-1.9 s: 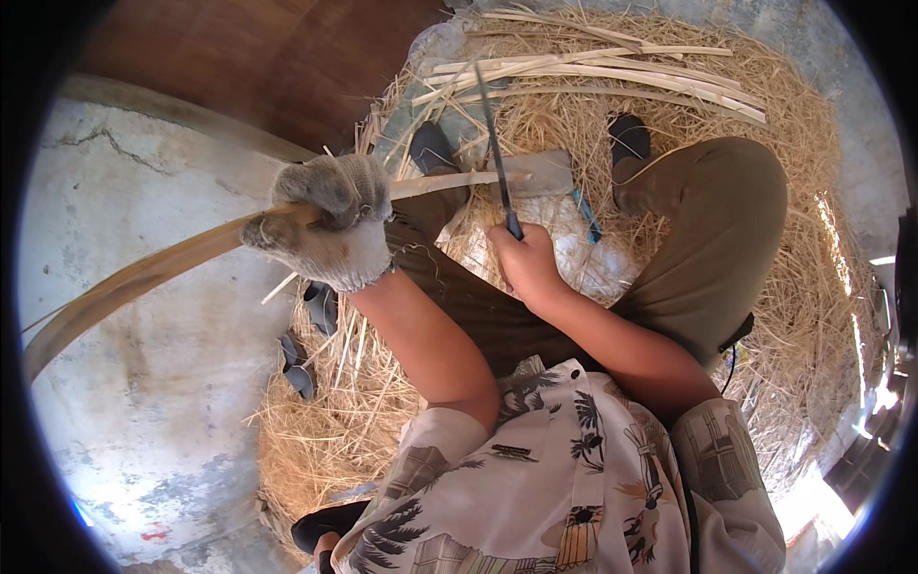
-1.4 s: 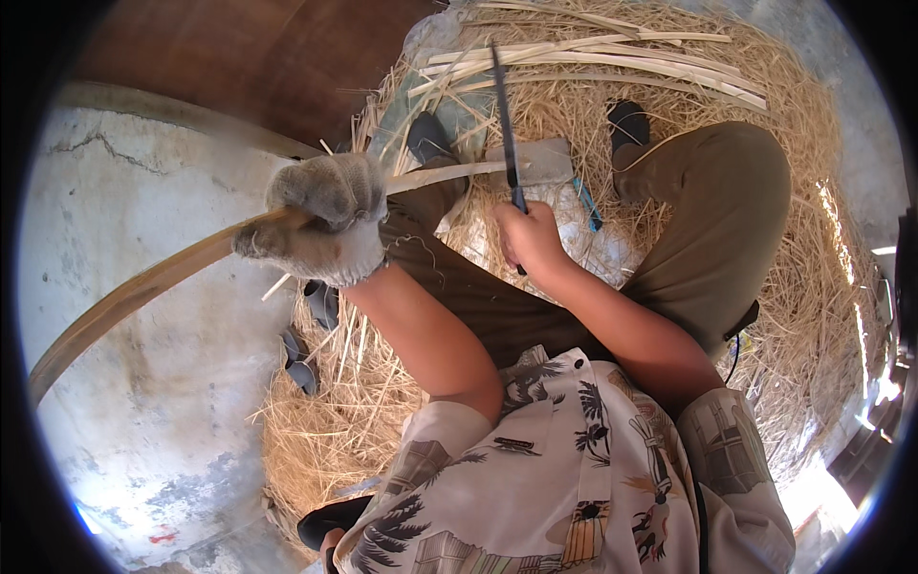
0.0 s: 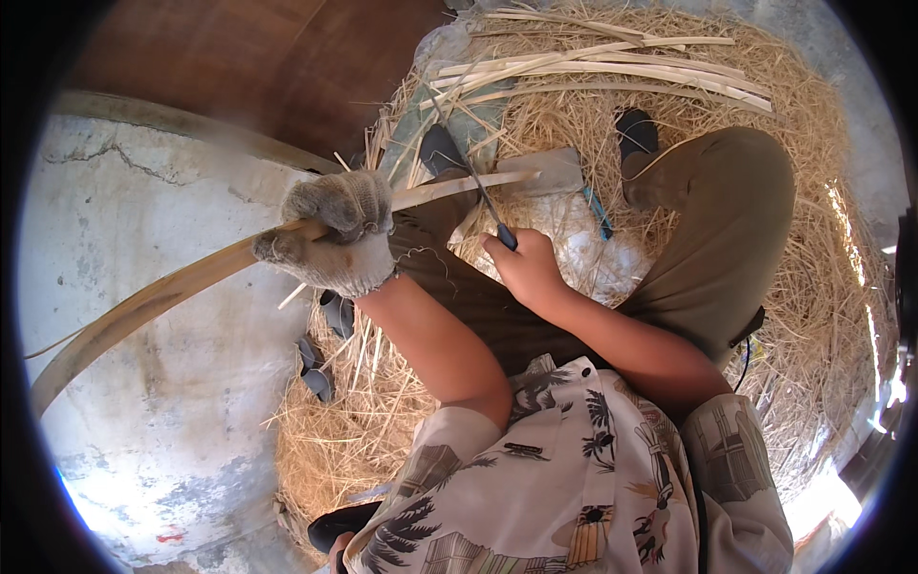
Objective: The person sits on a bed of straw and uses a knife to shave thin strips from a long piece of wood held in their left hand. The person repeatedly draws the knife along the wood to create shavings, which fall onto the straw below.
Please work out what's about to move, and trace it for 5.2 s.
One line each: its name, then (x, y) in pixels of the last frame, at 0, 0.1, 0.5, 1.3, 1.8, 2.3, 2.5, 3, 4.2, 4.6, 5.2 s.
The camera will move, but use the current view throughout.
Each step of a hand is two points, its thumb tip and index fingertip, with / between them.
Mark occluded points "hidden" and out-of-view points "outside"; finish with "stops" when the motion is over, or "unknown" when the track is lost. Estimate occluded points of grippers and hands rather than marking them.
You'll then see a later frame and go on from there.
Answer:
long bamboo strip: (255, 247) (256, 246) (256, 241) (295, 238) (297, 238) (293, 236) (296, 233) (300, 227) (303, 223) (315, 198) (332, 185)
knife with dark handle: (483, 194) (491, 202) (501, 167) (491, 202) (486, 201) (480, 180) (490, 161) (523, 169) (478, 197) (485, 203) (473, 195)
left hand: (248, 264)/(336, 224) (246, 261)/(332, 217) (252, 265)/(333, 211) (255, 286)/(342, 240) (248, 292)/(337, 243) (249, 287)/(336, 234) (253, 286)/(346, 232) (252, 285)/(345, 224) (243, 280)/(331, 213) (248, 230)/(349, 167) (264, 211)/(361, 155)

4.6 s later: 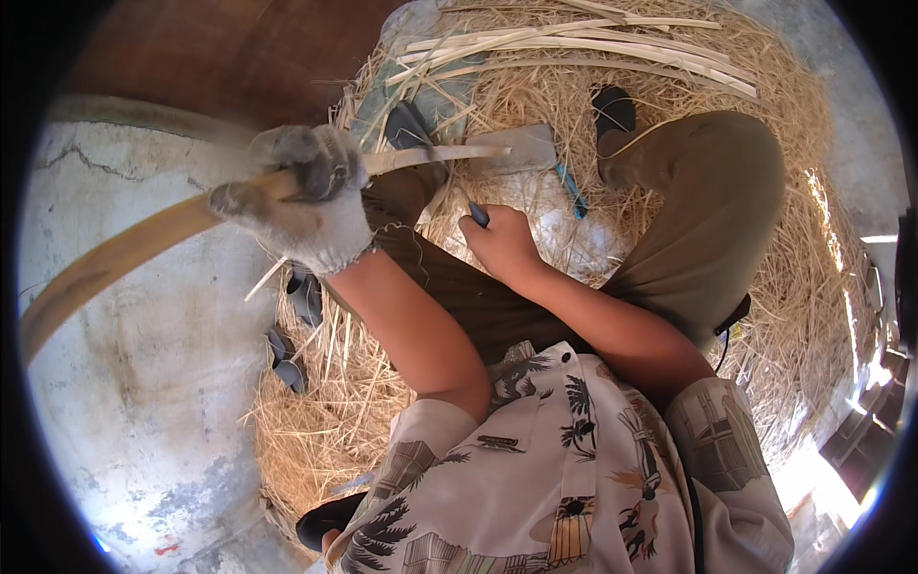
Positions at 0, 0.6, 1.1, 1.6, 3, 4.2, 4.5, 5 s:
long bamboo strip: (270, 187) (288, 171) (289, 185) (241, 235) (272, 303) (272, 336) (261, 321) (263, 195)
knife with dark handle: (456, 182) (443, 174) (465, 164) (495, 173) (494, 115) (564, 125) (563, 161) (558, 160)
left hand: (197, 230)/(307, 148) (214, 206)/(321, 134) (232, 220)/(341, 160) (201, 279)/(304, 223) (189, 471)/(219, 418) (208, 503)/(235, 458) (198, 494)/(228, 446) (200, 242)/(285, 155)
right hand: (468, 220)/(479, 235) (469, 219)/(481, 232) (477, 216)/(486, 230) (493, 205)/(499, 225) (515, 176)/(523, 179) (546, 163)/(549, 173) (539, 163)/(545, 176) (535, 161)/(541, 174)

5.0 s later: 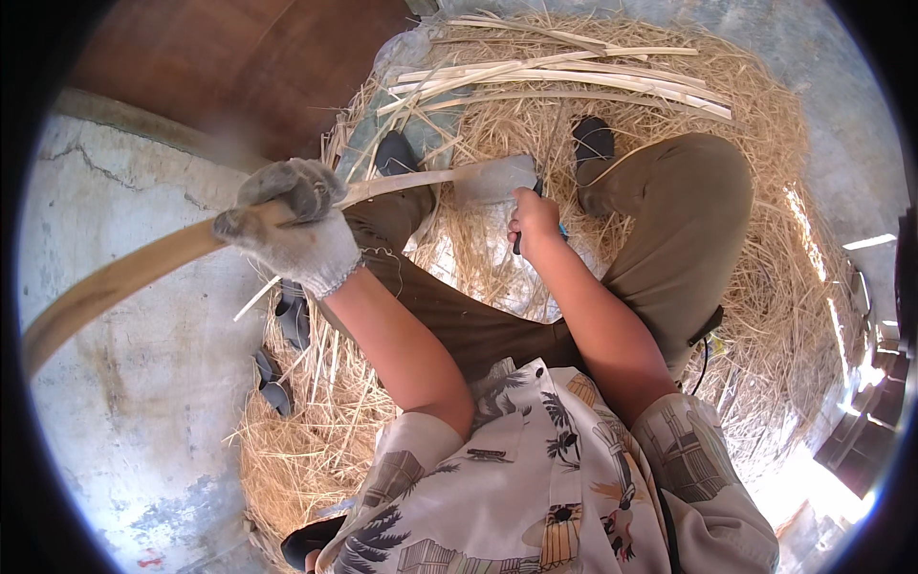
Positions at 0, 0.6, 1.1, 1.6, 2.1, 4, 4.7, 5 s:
long bamboo strip: (265, 214) (238, 221) (254, 214) (245, 216) (244, 213) (269, 191) stops
knife with dark handle: (536, 189) (467, 165) (430, 181) (446, 156) (446, 151) (411, 195) (434, 166) (405, 183)
left hand: (206, 252)/(286, 179) (182, 257)/(248, 189) (196, 264)/(280, 199) (198, 258)/(284, 211) (198, 262)/(288, 201) (201, 234)/(306, 166) (204, 232)/(310, 171) (184, 238)/(286, 158)
right hand: (515, 191)/(520, 204) (460, 206)/(472, 228) (425, 239)/(443, 271) (425, 239)/(436, 270) (434, 232)/(442, 278) (424, 230)/(439, 278) (433, 219)/(432, 267) (423, 222)/(454, 279)

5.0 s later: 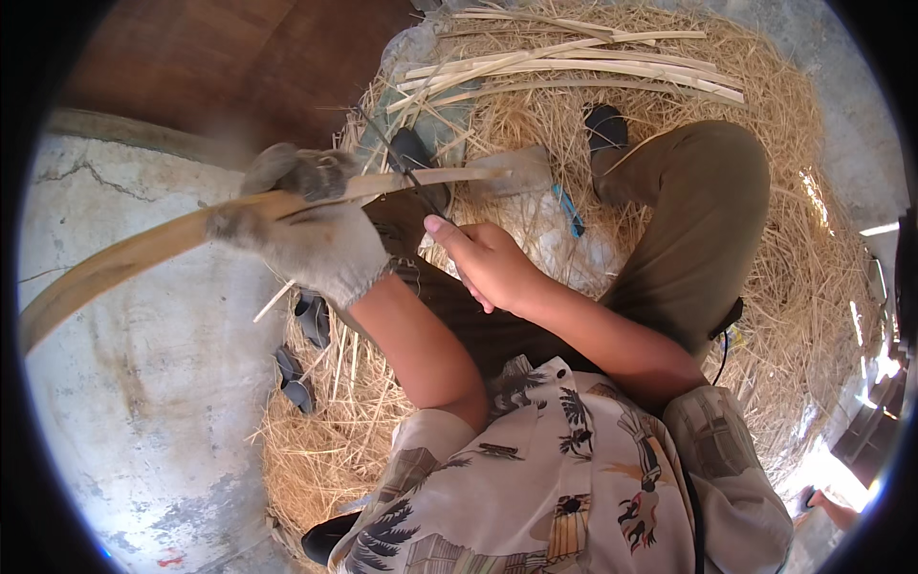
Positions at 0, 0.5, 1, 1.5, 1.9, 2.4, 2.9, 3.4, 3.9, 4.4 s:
long bamboo strip: (273, 205) (231, 259) (251, 249) (241, 256) (239, 259) (240, 254) (247, 244) (241, 251) (252, 276) (248, 272)
knife with dark handle: (413, 182) (448, 161) (423, 159) (431, 175) (432, 148) (434, 180) (436, 193) (460, 187) (443, 195) (436, 173)
left hand: (192, 255)/(289, 168) (175, 320)/(254, 221) (187, 312)/(292, 218) (172, 308)/(274, 229) (173, 307)/(273, 234) (173, 291)/(252, 207) (178, 277)/(267, 203) (169, 290)/(266, 217) (200, 360)/(300, 258) (190, 337)/(296, 254)
right hand: (433, 221)/(468, 277) (456, 230)/(454, 282) (440, 240)/(463, 291) (442, 216)/(460, 271) (447, 211)/(466, 271) (439, 219)/(451, 264) (438, 228)/(451, 260) (452, 231)/(463, 262) (441, 243)/(453, 266) (444, 241)/(464, 267)

